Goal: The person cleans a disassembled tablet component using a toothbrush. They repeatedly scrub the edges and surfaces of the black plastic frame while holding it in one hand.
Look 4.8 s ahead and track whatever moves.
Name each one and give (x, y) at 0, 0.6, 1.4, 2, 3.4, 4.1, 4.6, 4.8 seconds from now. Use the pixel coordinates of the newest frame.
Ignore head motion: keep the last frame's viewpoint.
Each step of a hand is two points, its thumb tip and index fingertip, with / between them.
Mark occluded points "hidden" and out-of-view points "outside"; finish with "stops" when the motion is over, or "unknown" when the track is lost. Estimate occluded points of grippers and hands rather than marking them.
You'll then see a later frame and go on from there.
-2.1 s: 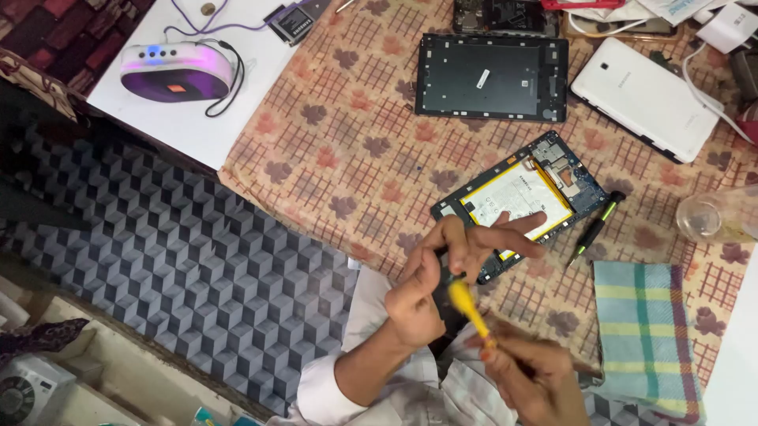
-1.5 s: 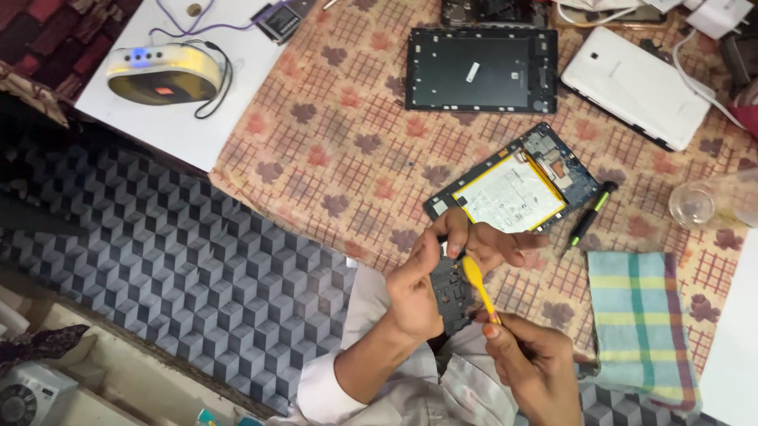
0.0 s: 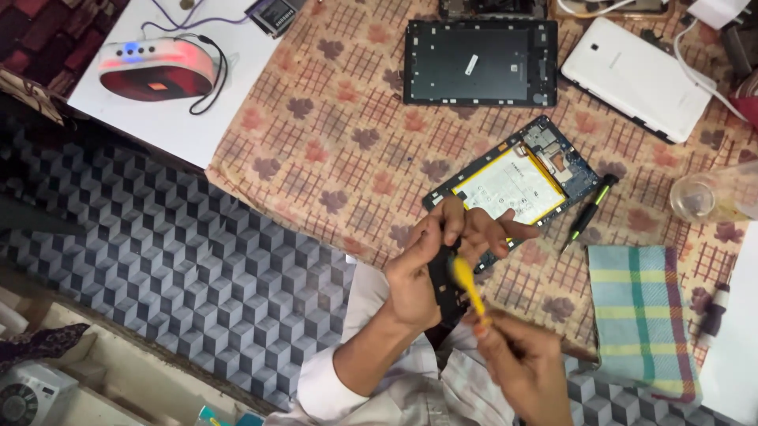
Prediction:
yellow and purple toothbrush: (481, 312) (461, 312) (464, 325) (555, 336) (506, 390) (423, 344) (424, 338) (433, 336)
black plastic tablet component: (448, 284) (440, 270) (435, 267) (457, 274) (451, 267) (465, 275) (461, 270) (460, 244)
left hand: (428, 219)/(449, 245) (362, 202)/(451, 234) (343, 201)/(432, 236) (375, 202)/(448, 236) (435, 199)/(468, 229) (454, 219)/(477, 246) (450, 216)/(471, 225) (452, 195)/(466, 195)
right hand: (481, 332)/(469, 327) (464, 331)/(454, 333) (465, 347)/(454, 339) (504, 350)/(499, 351) (468, 334)/(487, 307) (397, 349)/(463, 272) (412, 346)/(453, 273) (431, 342)/(459, 275)

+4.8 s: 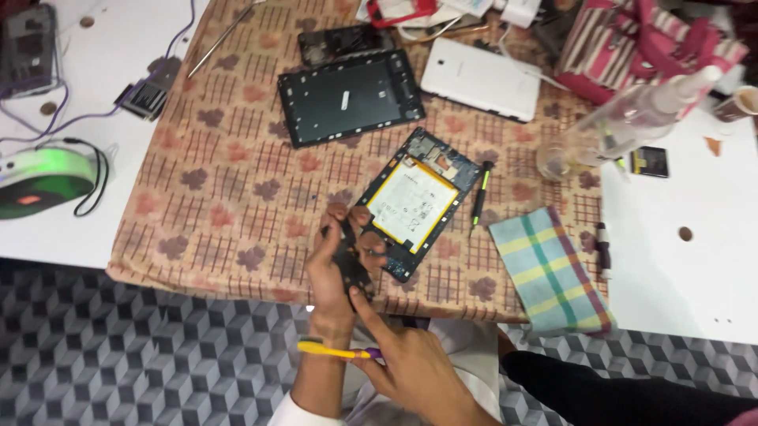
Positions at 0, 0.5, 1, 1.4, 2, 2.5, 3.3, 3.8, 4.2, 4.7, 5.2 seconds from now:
yellow and purple toothbrush: (353, 354) (440, 321) (521, 304) (519, 302) (500, 269) (452, 282) (451, 284) (449, 315) (411, 332) (468, 264) (442, 284)
black plastic tablet component: (349, 260) (330, 275) (315, 277) (313, 275) (325, 258) (342, 252) (377, 269) (353, 290) (373, 281) (348, 230) (363, 233)
left hand: (329, 220)/(342, 217) (310, 221)/(324, 232) (294, 222)/(305, 237) (289, 224)/(300, 234) (304, 224)/(318, 210) (323, 220)/(339, 187) (348, 235)/(365, 206) (314, 263)/(344, 220) (337, 250)/(365, 209) (310, 197)/(332, 175) (329, 197)/(352, 180)
right hand: (354, 360)/(360, 289) (433, 327)/(429, 317) (478, 306)/(472, 307) (479, 307)/(470, 307) (506, 279)/(483, 274) (451, 301)/(444, 292) (423, 300)/(428, 284) (451, 342)/(455, 302) (424, 356)/(421, 334) (472, 284)/(462, 271) (455, 303)/(444, 289)

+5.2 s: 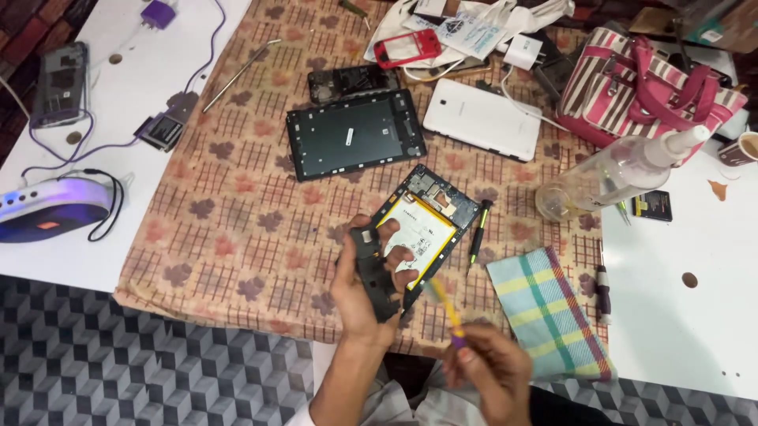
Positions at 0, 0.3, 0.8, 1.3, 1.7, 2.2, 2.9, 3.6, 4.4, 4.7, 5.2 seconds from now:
yellow and purple toothbrush: (455, 328) (458, 323) (525, 260) (462, 281) (454, 284) (449, 289) stops
black plastic tablet component: (375, 275) (374, 276) (373, 281) (343, 274) (346, 276) stops
left hand: (343, 237)/(367, 221) (339, 239)/(364, 223) (339, 242)/(366, 224) (314, 240)/(333, 230) (318, 241)/(340, 231) (312, 243)/(334, 235) stops
right hand: (468, 350)/(457, 333) (470, 347)/(458, 329) (524, 290)/(528, 265) (469, 305)/(467, 283) (462, 310)/(459, 288) (455, 311)/(455, 290) stops

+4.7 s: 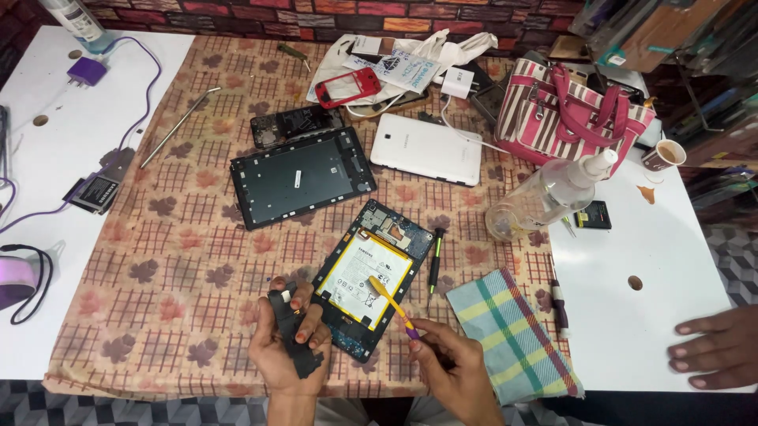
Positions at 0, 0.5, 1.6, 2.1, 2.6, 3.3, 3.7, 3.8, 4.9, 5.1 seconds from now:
yellow and purple toothbrush: (407, 323) (408, 323) (393, 325) (376, 338) (372, 356) (375, 368) (388, 357) (391, 356) (453, 394) (391, 413)
black plastic tablet component: (293, 334) (294, 331) (300, 316) (352, 301) (337, 303) (303, 288) (303, 289) (307, 290) (340, 310) (347, 314)
left hand: (260, 295)/(279, 287) (261, 295)/(281, 285) (263, 286)/(287, 261) (309, 268)/(353, 241) (264, 283)/(339, 247) (208, 294)/(291, 236) (212, 289)/(290, 231) (223, 278)/(298, 231) (277, 279)/(343, 250) (285, 279)/(353, 255)
right hand: (415, 346)/(413, 325) (415, 345)/(412, 323) (409, 353)/(405, 327) (385, 367)/(383, 339) (383, 383)/(379, 357) (385, 393)/(384, 371) (403, 385)/(397, 359) (410, 384)/(399, 359) (402, 374)/(405, 353) (394, 374)/(383, 356)

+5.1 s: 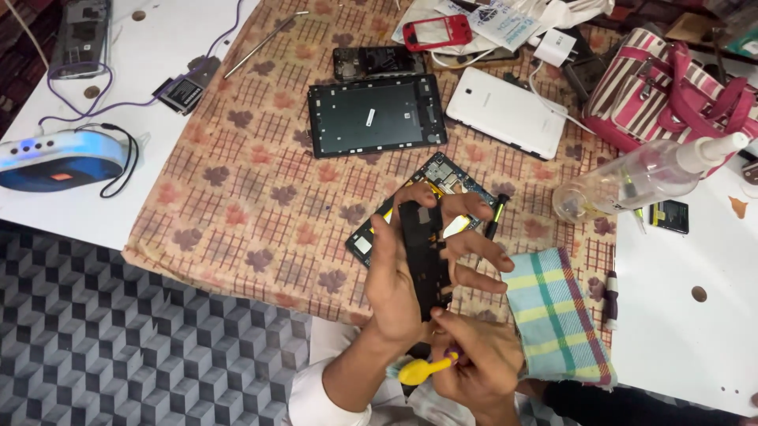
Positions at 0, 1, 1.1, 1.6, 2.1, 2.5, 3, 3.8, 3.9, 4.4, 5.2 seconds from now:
yellow and purple toothbrush: (441, 363) (522, 316) (524, 308) (472, 319) (488, 322) (477, 327) (465, 328) (469, 332) (470, 323) (483, 315) (475, 314)
black plastic tablet component: (425, 258) (438, 248) (436, 248) (434, 242) (443, 250) (447, 251) (441, 252) (411, 247) (419, 250) (451, 276) (450, 281)
left hand: (370, 212)/(441, 202) (353, 193)/(431, 190) (349, 202)/(431, 189) (349, 192)/(451, 185) (354, 189)/(471, 201) (360, 196)/(471, 200) (345, 207)/(455, 197) (314, 245)/(415, 197) (328, 245)/(425, 208) (380, 252)/(472, 223) (397, 246)/(477, 238)
right hand: (447, 329)/(442, 310) (461, 321)/(464, 305) (472, 308)/(469, 298) (480, 322)/(478, 301) (505, 334)/(495, 311) (499, 340)/(491, 314) (485, 345)/(477, 315) (476, 350)/(479, 327) (478, 345)/(481, 323) (484, 326)/(479, 303) (480, 327)/(484, 302)

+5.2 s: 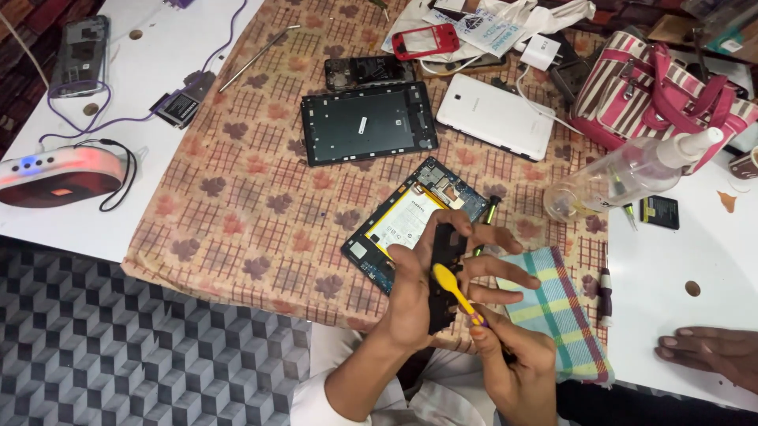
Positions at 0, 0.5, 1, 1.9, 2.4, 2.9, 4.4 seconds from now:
yellow and purple toothbrush: (471, 312) (503, 304) (487, 320) (498, 321) (519, 311) (505, 316) (489, 339)
black plastic tablet component: (444, 277) (351, 261) (354, 261) (354, 262) stops
left hand: (392, 243)/(470, 235) (345, 248)/(345, 214) (349, 237)/(356, 211) (347, 248)/(354, 213) (347, 249)/(354, 215) (362, 263)/(356, 220) (356, 263)/(356, 227)
right hand: (477, 325)/(481, 300) (451, 296)/(484, 326) (438, 301)/(466, 328) (444, 300)/(467, 325) (457, 292)/(470, 314) (450, 294)/(465, 320) (445, 312)/(525, 294)

